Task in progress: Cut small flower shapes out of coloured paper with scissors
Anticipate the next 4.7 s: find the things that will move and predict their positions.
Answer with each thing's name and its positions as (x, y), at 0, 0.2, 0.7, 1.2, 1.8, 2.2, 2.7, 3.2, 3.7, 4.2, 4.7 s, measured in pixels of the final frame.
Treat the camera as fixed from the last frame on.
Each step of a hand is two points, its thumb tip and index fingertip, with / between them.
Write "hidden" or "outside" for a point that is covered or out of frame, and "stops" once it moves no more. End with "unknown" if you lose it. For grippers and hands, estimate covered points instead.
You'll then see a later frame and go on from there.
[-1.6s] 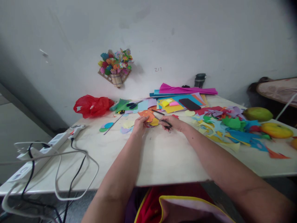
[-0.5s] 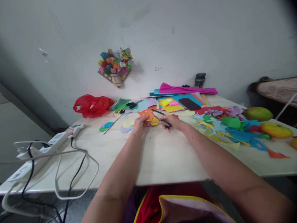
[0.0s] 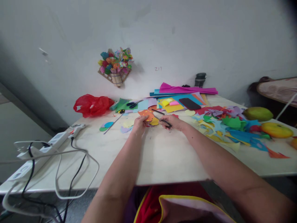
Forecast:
small orange paper flower cutout: (148, 116) (148, 116) (148, 117) (148, 117) (145, 121) (146, 123) (149, 125) stops
left hand: (148, 116)/(146, 116) (148, 116)/(146, 116) (148, 116)/(146, 116) (148, 117)/(147, 116) (145, 120)/(143, 119) (147, 123)/(146, 122) (148, 125)/(147, 125) stops
right hand: (156, 123)/(160, 124) (157, 123)/(159, 124) (157, 122)/(161, 125) (158, 123)/(162, 126) (167, 127)/(167, 127) (168, 131)/(166, 130) (166, 133)/(166, 132) stops

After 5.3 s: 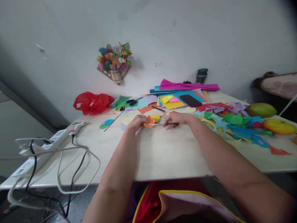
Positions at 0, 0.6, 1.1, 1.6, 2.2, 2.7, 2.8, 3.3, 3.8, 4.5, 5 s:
black-handled scissors: (165, 125) (165, 124) (164, 123) (164, 123) (167, 113) (161, 110) (161, 110) (161, 110) (162, 110) (166, 108) (167, 107)
small orange paper flower cutout: (149, 122) (148, 120) (148, 120) (147, 119) (145, 114) (152, 115) (152, 115) (153, 115) (154, 115) (154, 115) (151, 115)
left hand: (149, 122)/(147, 122) (148, 121)/(146, 120) (148, 120)/(147, 119) (148, 119)/(147, 118) (146, 114)/(144, 114) (152, 115)/(151, 115) (153, 115)/(151, 115) (153, 115)/(151, 116) (154, 115)/(151, 116) (154, 115)/(152, 114) (151, 115)/(151, 114)
right hand: (164, 130)/(164, 129) (163, 130)/(163, 128) (162, 129)/(163, 127) (162, 128)/(163, 127) (164, 118)/(163, 115) (156, 115)/(158, 110) (156, 115)/(158, 110) (158, 115)/(158, 109) (158, 114)/(158, 108) (162, 111)/(163, 106) (163, 110)/(164, 106)

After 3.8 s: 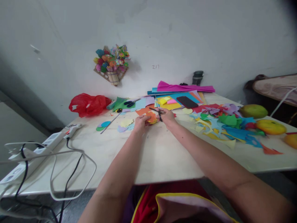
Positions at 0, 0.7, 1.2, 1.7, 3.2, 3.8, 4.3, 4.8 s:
black-handled scissors: (159, 111) (163, 109) (164, 109) (160, 110) (167, 103) (168, 103) (165, 107) (163, 116)
small orange paper flower cutout: (151, 117) (151, 117) (148, 117) (148, 116) (148, 113) (150, 112) (149, 113) (143, 113)
left hand: (151, 117)/(148, 118) (151, 117)/(150, 116) (149, 117)/(148, 116) (148, 117)/(147, 116) (153, 115)/(154, 113) (157, 116)/(156, 113) (151, 113)/(149, 116) (144, 114)/(143, 114)
right hand: (155, 116)/(156, 110) (159, 113)/(160, 108) (160, 112)/(161, 107) (153, 114)/(157, 110) (163, 106)/(163, 105) (163, 107)/(164, 104) (160, 108)/(162, 108) (158, 119)/(162, 122)

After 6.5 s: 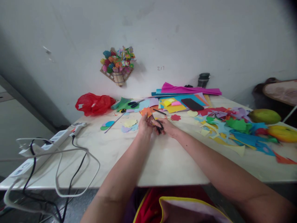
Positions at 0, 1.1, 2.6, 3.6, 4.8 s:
black-handled scissors: (156, 123) (155, 122) (158, 123) (164, 126) (163, 125)
right hand: (151, 121)/(154, 126) (150, 123)/(153, 125) (152, 123)/(154, 126) (159, 129)/(161, 129) (158, 129)/(160, 129)

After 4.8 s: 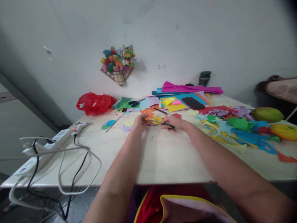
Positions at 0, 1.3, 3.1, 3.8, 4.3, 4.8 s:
black-handled scissors: (164, 124) (168, 116) (165, 117) (161, 122) stops
right hand: (159, 128)/(161, 128) (164, 119)/(165, 118) (159, 118)/(161, 117) (154, 122)/(159, 125) stops

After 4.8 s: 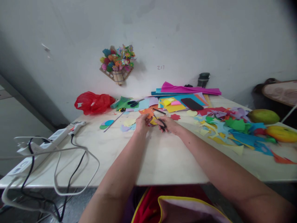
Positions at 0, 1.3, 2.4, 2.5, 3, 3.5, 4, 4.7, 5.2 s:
black-handled scissors: (159, 121) (159, 122) (160, 122) (160, 122) (163, 122) (167, 123) (168, 125) stops
small orange paper flower cutout: (148, 113) (148, 114) (147, 114) (147, 114) (145, 115) (146, 116) (148, 118) (151, 121) (150, 121)
right hand: (153, 122)/(157, 124) (153, 123)/(157, 125) (153, 122)/(157, 125) (153, 122)/(157, 125) (159, 124)/(162, 127) (163, 128)/(164, 128) (165, 131)/(164, 129) stops

